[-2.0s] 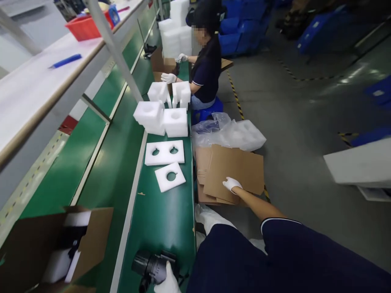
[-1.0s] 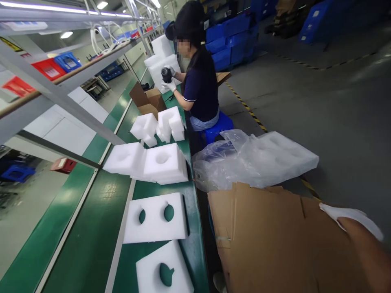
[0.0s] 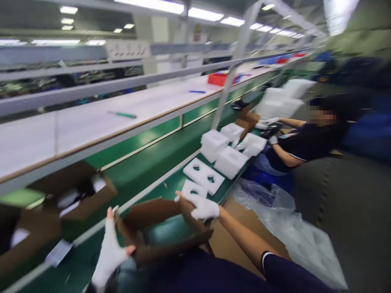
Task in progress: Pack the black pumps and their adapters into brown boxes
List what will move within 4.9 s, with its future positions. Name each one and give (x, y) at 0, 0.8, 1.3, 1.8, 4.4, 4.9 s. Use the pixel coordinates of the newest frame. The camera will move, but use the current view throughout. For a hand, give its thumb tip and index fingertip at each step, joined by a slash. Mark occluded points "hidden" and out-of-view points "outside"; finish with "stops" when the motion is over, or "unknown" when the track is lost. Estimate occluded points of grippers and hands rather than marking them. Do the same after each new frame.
brown cardboard box: (162, 230) (146, 216) (169, 207) (166, 211) (150, 193) hidden
left hand: (136, 238)/(113, 208) (103, 233)/(109, 214) (144, 207)/(144, 195) (150, 211)/(144, 194) (130, 211)/(132, 211) outside
right hand: (188, 214)/(176, 191) (128, 229)/(139, 224) (156, 211)/(156, 209) unknown

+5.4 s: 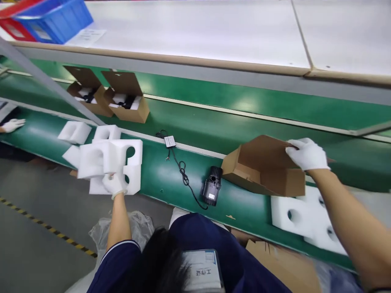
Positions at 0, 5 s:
black pump: (212, 186) (169, 180)
white foam square with notched hole: (292, 215) (188, 185)

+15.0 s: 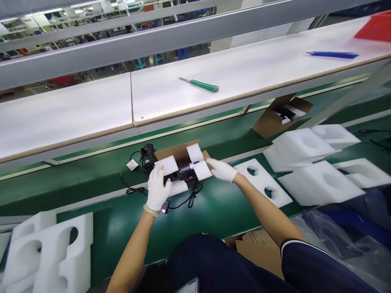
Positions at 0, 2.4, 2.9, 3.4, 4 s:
white foam square with notched hole: (199, 162) hidden hidden hidden (190, 164)
black pump: (147, 156) (147, 156) (102, 165) (87, 179) (113, 248)
black power adapter with cable: (132, 165) (132, 165) (132, 165) (132, 165) (102, 197)

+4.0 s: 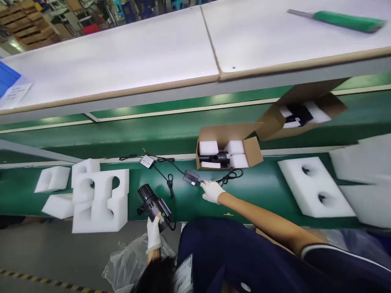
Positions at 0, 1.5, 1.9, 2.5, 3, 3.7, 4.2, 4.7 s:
brown cardboard box: (227, 150) (227, 150) (227, 150) (224, 140) (234, 181) (232, 203) stops
black power adapter with cable: (191, 177) (212, 185) (221, 182) (223, 188) (229, 214) (222, 218) (225, 222) hidden
black pump: (153, 205) (169, 193) stops
left hand: (157, 211)/(156, 208) (206, 187)/(209, 174) (223, 193)/(219, 177) (223, 191)/(234, 181) (225, 211)/(241, 199) (220, 220)/(231, 212) (224, 226)/(231, 215) unknown
right hand: (205, 193)/(201, 184) (246, 174)/(241, 169) (236, 151)/(232, 148) (235, 157)/(223, 151) (231, 192)/(228, 189) (233, 225)/(230, 220) unknown

